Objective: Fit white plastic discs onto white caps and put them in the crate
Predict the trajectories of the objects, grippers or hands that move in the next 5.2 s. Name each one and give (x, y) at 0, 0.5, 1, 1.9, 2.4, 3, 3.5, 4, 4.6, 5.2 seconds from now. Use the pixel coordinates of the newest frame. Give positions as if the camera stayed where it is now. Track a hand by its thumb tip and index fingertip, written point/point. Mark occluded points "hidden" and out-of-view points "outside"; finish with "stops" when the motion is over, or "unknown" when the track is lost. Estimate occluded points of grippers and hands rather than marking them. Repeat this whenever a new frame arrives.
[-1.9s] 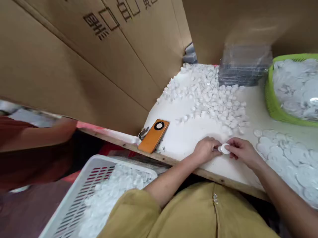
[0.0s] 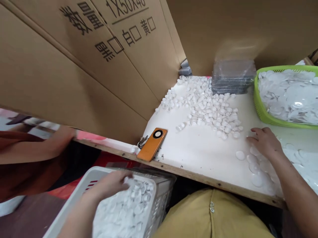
white plastic disc: hidden hidden hidden hidden hidden (242, 145) (222, 159) (221, 158) (164, 181) hidden
small white cap: hidden hidden hidden hidden (208, 136) (223, 159) hidden hidden hidden hidden
left hand: (126, 187)/(132, 181) (151, 147)/(152, 146) (165, 98)/(163, 97) (203, 107)/(201, 100) (207, 139)/(210, 135) (222, 163)/(223, 157) (225, 163)/(221, 160) (223, 165)/(220, 158) (164, 186)/(167, 182) (200, 150)/(201, 142)
right hand: (250, 135)/(252, 132) (246, 136)/(249, 134) (243, 135)/(246, 134) (245, 133)/(249, 132) (249, 133)/(248, 131) (241, 143)/(242, 141) (220, 157)/(226, 158) (220, 158)/(226, 157) (246, 151)/(248, 150) (250, 153)/(254, 151)

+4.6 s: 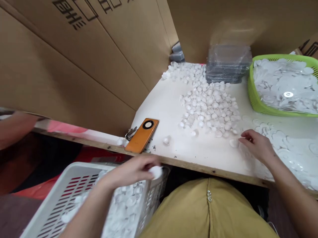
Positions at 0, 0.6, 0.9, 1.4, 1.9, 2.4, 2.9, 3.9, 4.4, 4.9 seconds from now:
white plastic disc: hidden (246, 141) (246, 141) (209, 146) (209, 144) (208, 147) (208, 148) (208, 147) (208, 145) hidden
left hand: (156, 177)/(159, 173) (194, 140)/(194, 132) (207, 146)/(207, 141) (212, 149)/(209, 147) (210, 151)/(208, 145) (211, 151)/(207, 149) (210, 150)/(207, 150) (210, 154)/(209, 149) (210, 151)/(209, 145) (112, 186)/(109, 185)
right hand: (239, 139)/(241, 138) (243, 141)/(246, 139) (245, 139)/(246, 138) (208, 145)/(213, 145) (207, 144)/(212, 143) (207, 145)/(212, 145) (206, 146)/(212, 146) (206, 146)/(213, 145) (206, 146)/(211, 145) (245, 135)/(247, 131)

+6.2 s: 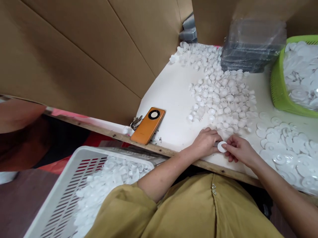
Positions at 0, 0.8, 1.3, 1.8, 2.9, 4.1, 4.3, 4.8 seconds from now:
white plastic disc: hidden hidden hidden hidden hidden hidden (260, 127) (237, 147)
left hand: (226, 150)/(221, 144) (221, 150)/(217, 146) (121, 173)/(117, 174) (236, 131)/(231, 129) (223, 151)/(224, 148) (124, 183)/(127, 176) (145, 162)/(145, 159) (222, 146)/(224, 140)
right hand: (221, 144)/(227, 146) (223, 145)/(228, 146) (246, 143)/(248, 139) (251, 145)/(252, 144) (222, 143)/(228, 143) (266, 124)/(268, 128) (258, 128)/(266, 128) (238, 145)/(240, 145)

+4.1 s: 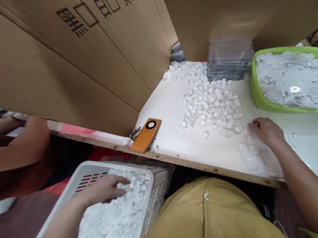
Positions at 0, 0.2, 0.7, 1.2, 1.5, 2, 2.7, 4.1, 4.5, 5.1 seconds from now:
white plastic disc: hidden (248, 126) (225, 145) (214, 143) (214, 140) hidden hidden hidden hidden hidden
white plastic disc: hidden hidden hidden hidden hidden hidden (250, 143) (211, 139) (212, 145) (186, 149)
left hand: (125, 191)/(127, 185) (143, 168)/(143, 166) (214, 147)/(215, 142) (217, 150)/(215, 144) (216, 146)/(214, 142) (132, 179)/(133, 174) (211, 134)/(215, 132) (212, 146)/(211, 140) (214, 150)/(211, 144) (187, 152)/(189, 148)
right hand: (251, 123)/(254, 126) (246, 127)/(252, 126) (225, 143)/(229, 144) (212, 142)/(219, 142) (212, 141)/(218, 141) (254, 134)/(255, 131) (248, 143)/(250, 144) (211, 141)/(215, 139) (211, 142)/(217, 141) (242, 118)/(244, 120)

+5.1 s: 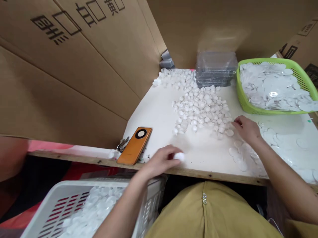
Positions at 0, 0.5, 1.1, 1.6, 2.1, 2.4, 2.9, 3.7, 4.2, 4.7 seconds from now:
white plastic disc: hidden hidden (228, 143) (210, 152) (207, 152) (205, 149) (144, 180) hidden hidden hidden
white plastic disc: hidden hidden hidden hidden hidden hidden hidden (250, 140) (223, 151) (218, 154)
small white cap: hidden hidden hidden hidden hidden hidden hidden (211, 139) (213, 153) (213, 154)
left hand: (181, 161)/(183, 156) (148, 162)/(149, 161) (207, 144)/(209, 142) (209, 157)/(207, 151) (209, 160)/(206, 153) (208, 157)/(205, 150) (148, 186)/(150, 180) (213, 143)/(213, 138) (213, 158)/(213, 152) (217, 158)/(216, 153)
right hand: (232, 123)/(234, 125) (237, 123)/(240, 127) (226, 141)/(227, 139) (209, 150)/(213, 150) (204, 151)/(211, 151) (205, 150)/(209, 149) (245, 136)/(241, 131) (247, 142)/(247, 140) (222, 149)/(223, 147) (217, 150)/(221, 151)

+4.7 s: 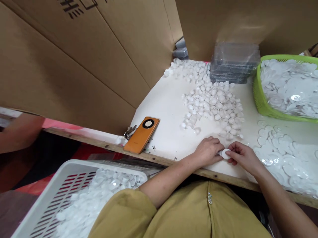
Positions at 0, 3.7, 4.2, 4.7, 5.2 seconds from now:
left hand: (224, 158)/(223, 153) outside (121, 185)/(125, 179) (194, 137)/(196, 134) (216, 149)/(217, 142)

